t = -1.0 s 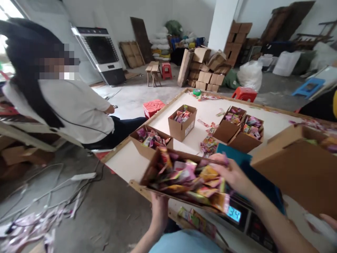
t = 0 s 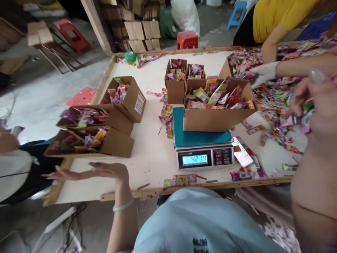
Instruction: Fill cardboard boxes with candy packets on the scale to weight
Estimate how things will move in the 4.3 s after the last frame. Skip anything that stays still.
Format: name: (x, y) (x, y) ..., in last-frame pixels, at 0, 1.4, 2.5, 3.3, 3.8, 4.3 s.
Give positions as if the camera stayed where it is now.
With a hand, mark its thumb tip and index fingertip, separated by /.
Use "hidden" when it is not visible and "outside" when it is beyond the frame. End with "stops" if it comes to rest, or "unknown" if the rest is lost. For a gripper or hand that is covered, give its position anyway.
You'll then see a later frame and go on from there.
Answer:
crumpled purple candy packet: hidden (261, 33) hidden hidden (301, 113) (302, 90)
left hand: (92, 162)/(59, 169) (141, 137)/(123, 130) (142, 139)/(124, 133) (147, 137)/(131, 130) (147, 138)/(129, 131) (145, 139)/(129, 134)
right hand: (299, 76)/(304, 55) (226, 64)/(240, 54) unknown

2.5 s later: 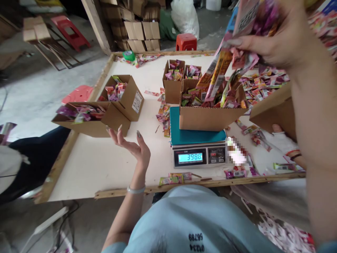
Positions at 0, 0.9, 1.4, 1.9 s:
crumpled purple candy packet: hidden hidden (289, 115) (289, 92)
left hand: (138, 136)/(121, 130) (143, 135)/(128, 127) (143, 136)/(125, 128) (141, 137)/(125, 131)

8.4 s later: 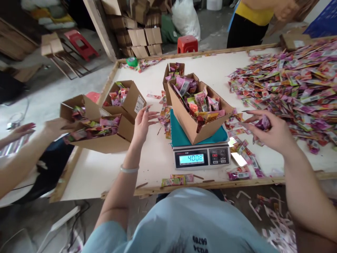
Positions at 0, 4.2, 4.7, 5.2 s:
open cardboard box of candy: (173, 77) (197, 106) (198, 110) (198, 110)
crumpled purple candy packet: (263, 123) (230, 87) (276, 92) (248, 39)
right hand: (245, 125)/(246, 115) (212, 88)/(226, 102) (250, 85)/(257, 97) (218, 56)/(234, 36)

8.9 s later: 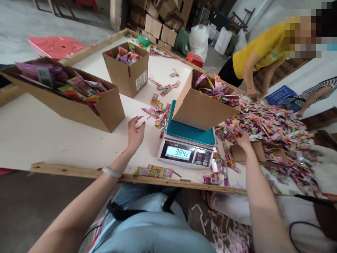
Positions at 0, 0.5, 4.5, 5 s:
handful of colorful candy packets: (238, 131) (248, 63) hidden hidden
right hand: (231, 130)/(236, 136) (237, 81)/(245, 74) (228, 153)/(239, 152) (276, 150)/(274, 156)

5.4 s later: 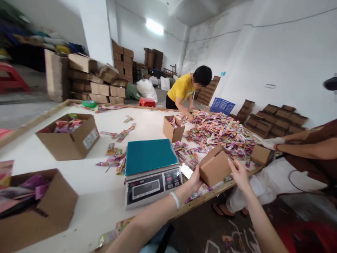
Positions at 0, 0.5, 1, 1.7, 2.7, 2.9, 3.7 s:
open cardboard box of candy: (215, 166) (159, 146) (153, 141) (153, 141) (153, 141) (156, 139) (163, 137)
smartphone with lit screen: (186, 171) (186, 171) (186, 171) (193, 176) (172, 172) stops
left hand: (203, 162)/(208, 167) (147, 177)/(158, 180) (104, 173)/(106, 170) (111, 165)/(107, 162) (109, 173)/(102, 167) stops
right hand: (230, 160)/(228, 162) (167, 147)/(172, 153) (162, 157)/(161, 140) (191, 183)/(198, 168) (138, 158)/(162, 134) (155, 156)/(172, 131) (164, 139)/(164, 126)

